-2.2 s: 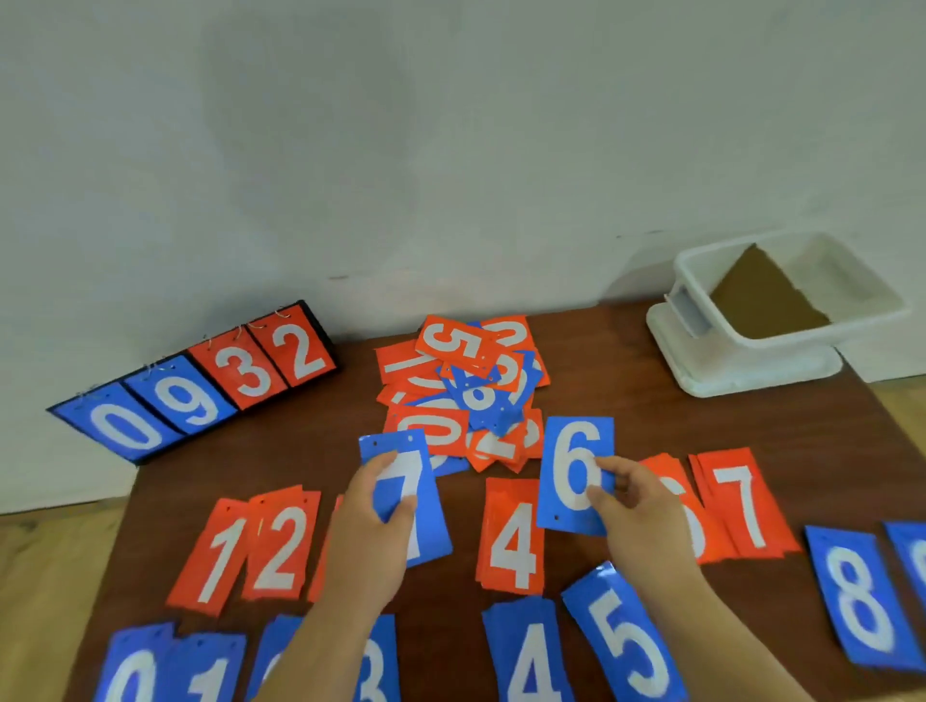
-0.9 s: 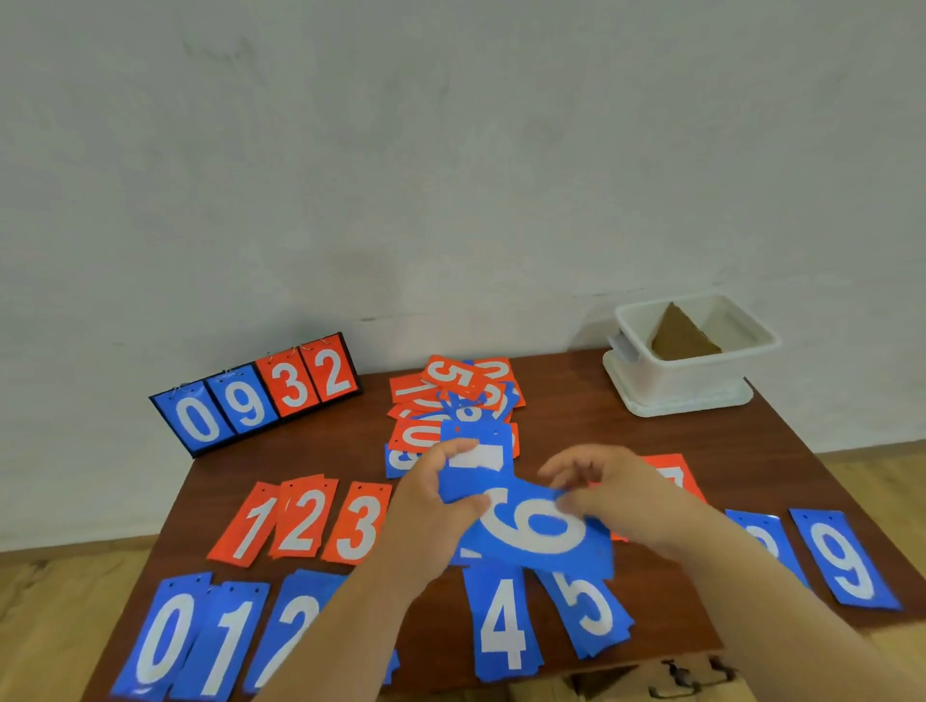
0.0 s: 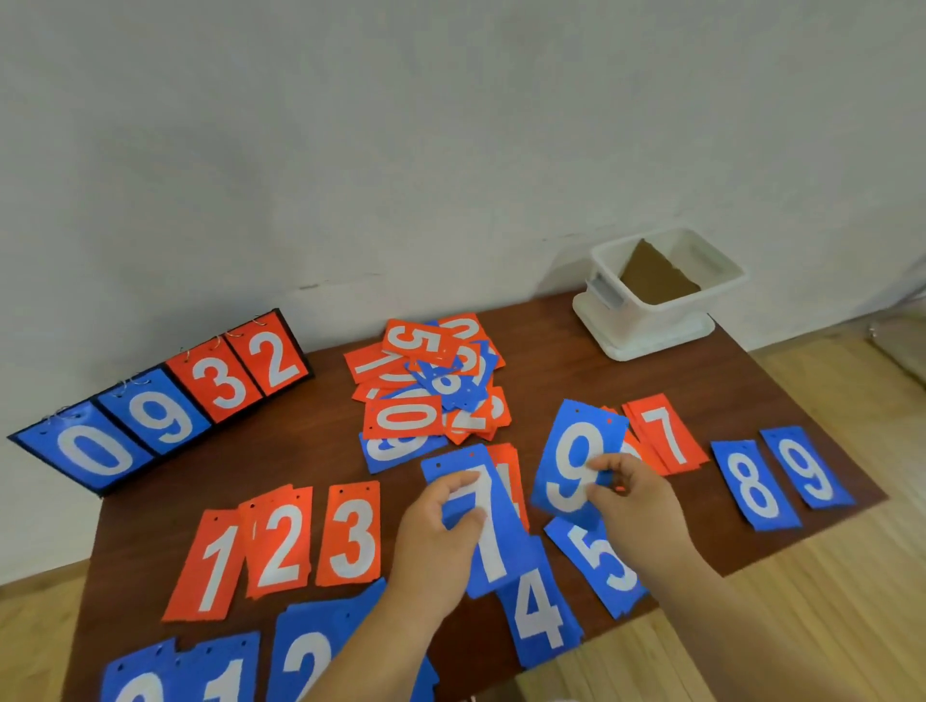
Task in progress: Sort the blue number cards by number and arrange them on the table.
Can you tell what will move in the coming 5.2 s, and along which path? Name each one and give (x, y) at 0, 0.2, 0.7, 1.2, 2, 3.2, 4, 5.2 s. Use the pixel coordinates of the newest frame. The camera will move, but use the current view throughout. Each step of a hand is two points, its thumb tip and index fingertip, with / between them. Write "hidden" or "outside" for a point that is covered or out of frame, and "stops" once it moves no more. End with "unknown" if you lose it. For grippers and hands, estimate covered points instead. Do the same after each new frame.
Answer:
blue 7 card: (482, 521) (491, 530) (635, 547) (705, 520) (706, 519) hidden hidden (703, 513)
blue 9 card: (579, 462) (629, 476) (735, 469) (793, 466) (806, 467) hidden hidden outside
red 0 card: (402, 417) (402, 417) (402, 417) (402, 417) (402, 417) (409, 416) (421, 415) (547, 498)
blue 0 card: hidden hidden hidden hidden hidden hidden (488, 376) (621, 530)
left hand: (478, 504)/(483, 471) (483, 521)/(490, 482) (640, 538)/(637, 505) (719, 516)/(707, 489) (713, 493)/(684, 475) (415, 423)/(402, 385) (420, 414)/(417, 405) (577, 525)/(522, 492)
right hand: (592, 487)/(585, 466) (656, 491)/(647, 467) (774, 479)/(766, 458) (838, 469)/(824, 451) (799, 456)/(789, 439) (471, 377)/(479, 353) (509, 366)/(506, 358) (657, 539)/(657, 517)

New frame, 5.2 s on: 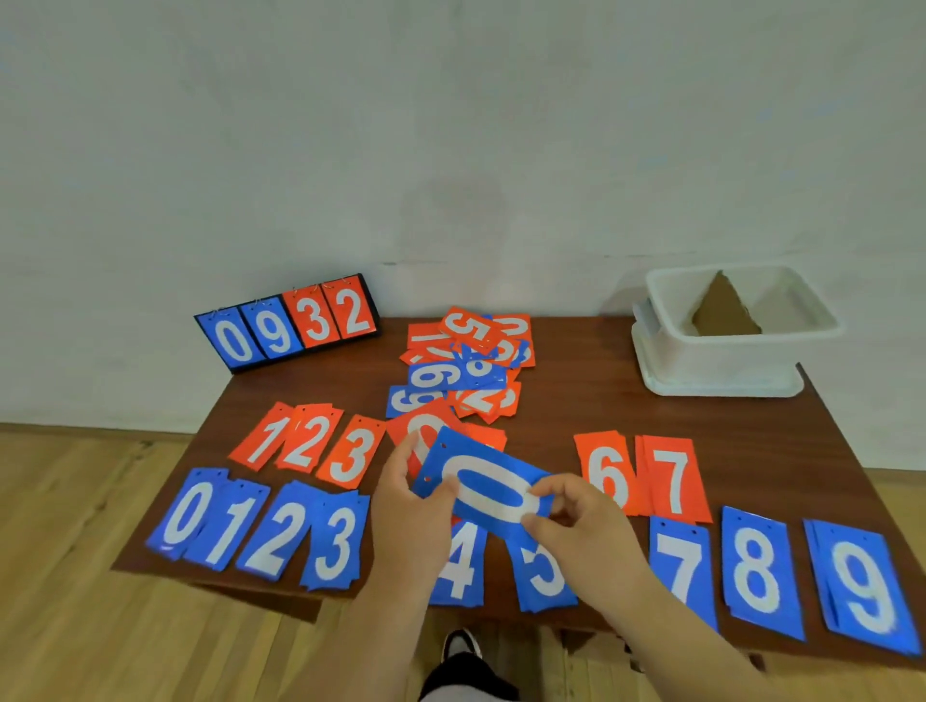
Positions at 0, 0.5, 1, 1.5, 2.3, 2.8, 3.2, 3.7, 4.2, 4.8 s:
red 0 card: (427, 431) (328, 471) (222, 514) (264, 465) (173, 435) (228, 427) stops
blue 0 card: (486, 486) (410, 467) (301, 470) (332, 451) (232, 450) (186, 495) (190, 506) stops
left hand: (452, 467)/(420, 425) (331, 473)/(323, 438) (221, 505)/(223, 489) (270, 494)/(265, 474) (154, 428)/(157, 413) (209, 426)/(216, 410) (207, 426)/(210, 414) (273, 457)/(276, 429) (364, 450)/(354, 418) (405, 412)/(396, 377)
right hand: (524, 512)/(530, 493) (423, 472)/(422, 463) (306, 472)/(306, 464) (344, 452)/(347, 445) (246, 447)/(242, 441) (199, 492)/(196, 486) (206, 484)/(217, 476) (368, 467)/(388, 446) (496, 465)/(508, 448) (491, 387)/(505, 380)

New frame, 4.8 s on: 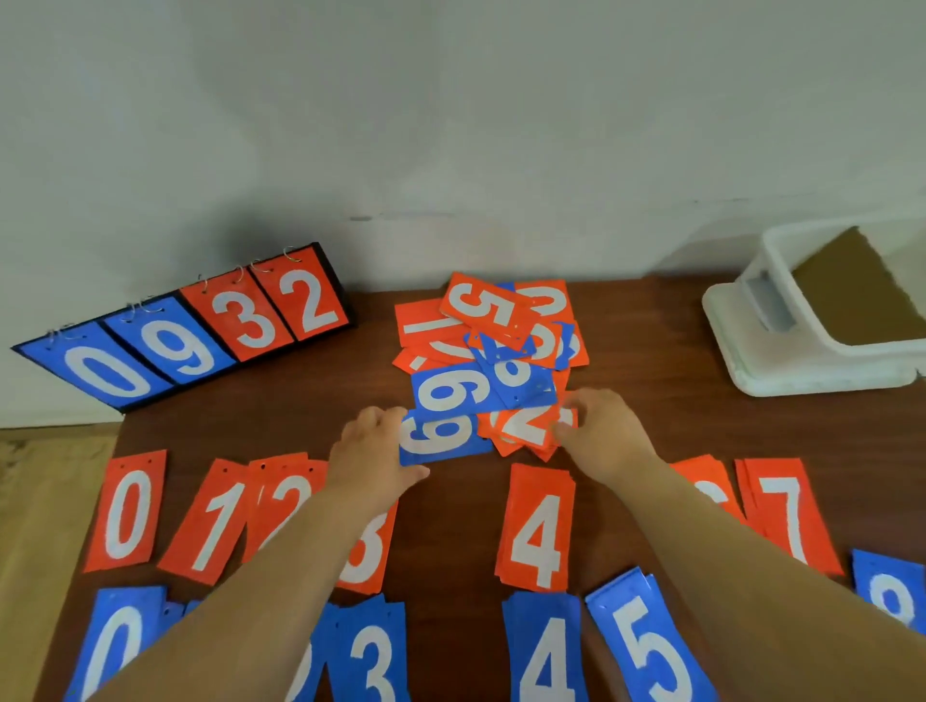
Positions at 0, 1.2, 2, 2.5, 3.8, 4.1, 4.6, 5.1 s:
blue 9 card: (441, 436) (372, 429) (426, 391) (663, 598) (616, 632) (610, 637) (708, 614) outside
blue 6 card: (453, 391) (465, 405) (481, 423) (653, 690) (438, 541) (512, 580) (552, 556) (672, 594)
left hand: (430, 467)/(402, 407) (351, 443)/(355, 412) (421, 437)/(395, 393) (591, 659)/(618, 588) (439, 597)/(459, 561) (538, 631)/(559, 600) (556, 589)/(567, 562) (659, 619)/(697, 590)
right hand: (554, 421)/(564, 402) (474, 407)/(461, 388) (500, 425)/(505, 408) (720, 612)/(736, 581) (709, 613)/(690, 561) (638, 539)/(626, 500) (737, 607)/(752, 584) outside

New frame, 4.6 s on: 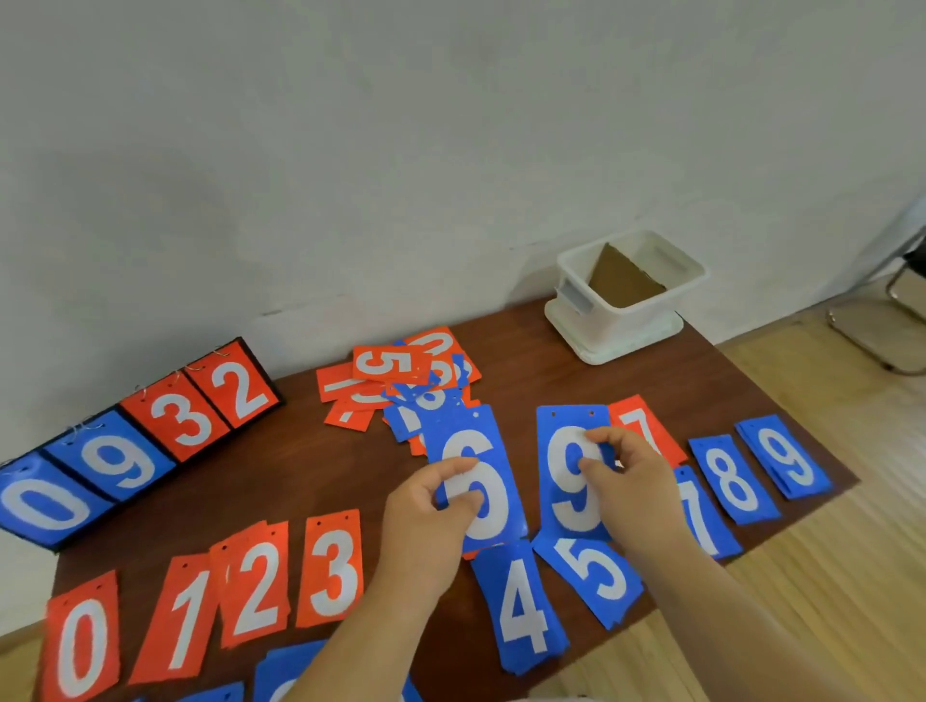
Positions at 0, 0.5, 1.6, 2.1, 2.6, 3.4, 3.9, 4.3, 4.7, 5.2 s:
blue 9 card: (576, 470) (716, 469) (778, 456) stops
blue 6 card: (475, 478) (572, 495) (630, 536) stops
red 7 card: (350, 414) (350, 414) (350, 414) (350, 414) (350, 414) (349, 416) (350, 419) (346, 460) (475, 486) (668, 484)
red 5 card: (386, 362) (386, 362) (386, 362) (386, 362) (386, 362) (380, 361) (404, 351) (457, 407) (605, 508) (710, 597)
left hand: (479, 487)/(477, 460) (563, 505)/(577, 475) (653, 535)/(633, 510) (627, 515)/(590, 496) (446, 486)/(410, 472) (364, 414)/(327, 397) (350, 425)/(339, 411) (345, 474)/(336, 458) (483, 519)/(476, 490) (686, 562)/(674, 536)
right hand: (586, 455)/(586, 436) (730, 457)/(723, 437) (784, 452)/(769, 436) (711, 450)/(701, 433) (546, 437)/(537, 419) (397, 370)/(403, 349) (430, 357)/(423, 351) (491, 400)/(481, 388) (592, 436)/(579, 433) (685, 481)/(674, 467)

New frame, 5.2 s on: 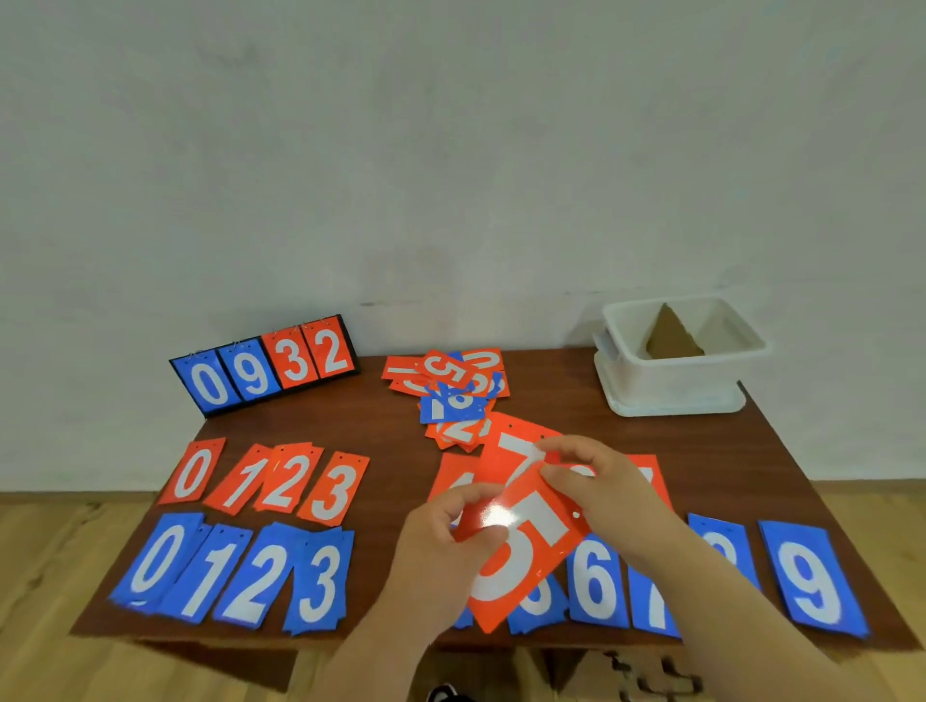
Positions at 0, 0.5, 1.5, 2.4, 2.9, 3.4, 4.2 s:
red 7 card: (521, 456) (508, 428) (639, 539) (642, 490) stops
red 5 card: (514, 550) (420, 487) (513, 469) (537, 474) (521, 472) stops
left hand: (510, 519)/(501, 490) (411, 464)/(407, 443) (505, 472)/(508, 455) (532, 472)/(521, 460) (422, 437)/(409, 423) (383, 390)/(374, 373) (401, 371)/(404, 362)
right hand: (542, 463)/(533, 446) (519, 427)/(514, 404) (652, 512)/(657, 496) (639, 467)/(637, 453) (527, 441)/(522, 427) (472, 402)/(483, 393) (471, 369)/(477, 361)

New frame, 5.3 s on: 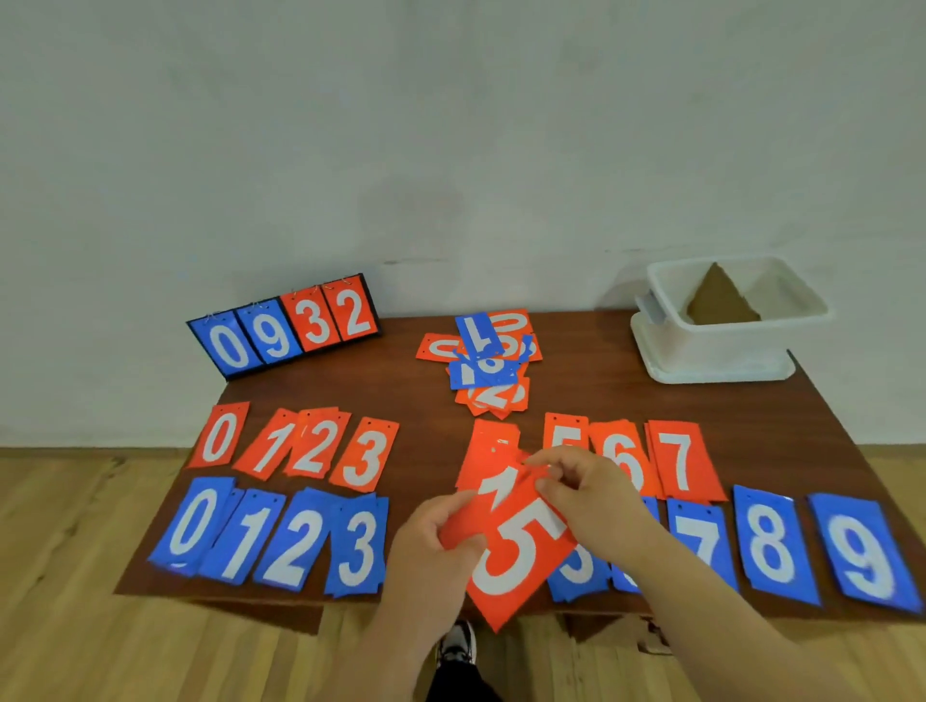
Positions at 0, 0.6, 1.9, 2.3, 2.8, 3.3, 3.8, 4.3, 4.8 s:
red 1 card: (492, 485) (367, 462) (281, 441) (267, 448) stops
red 5 card: (512, 550) (401, 492) (360, 432) (507, 435) (564, 440) (557, 462) stops
red 0 card: (441, 347) (441, 347) (441, 347) (441, 347) (441, 347) (441, 347) (449, 352) (429, 356) (390, 409)
blue 1 card: (479, 336) (479, 336) (479, 336) (479, 336) (479, 336) (479, 336) (476, 334) (510, 340) (488, 367)
left hand: (483, 525)/(475, 490) (353, 486)/(347, 464) (280, 442)/(275, 425) (365, 450)/(361, 429) (447, 457)/(431, 435) (446, 383)/(431, 360) (451, 359)/(449, 329) (417, 358)/(420, 339) (375, 419)/(380, 397)
right hand: (539, 476)/(526, 463) (419, 492)/(417, 466) (372, 423)/(369, 411) (523, 432)/(516, 418) (571, 441)/(577, 426) (522, 377)/(530, 366) (473, 354)/(491, 335) (517, 358)/(518, 342) (510, 375)/(519, 360)

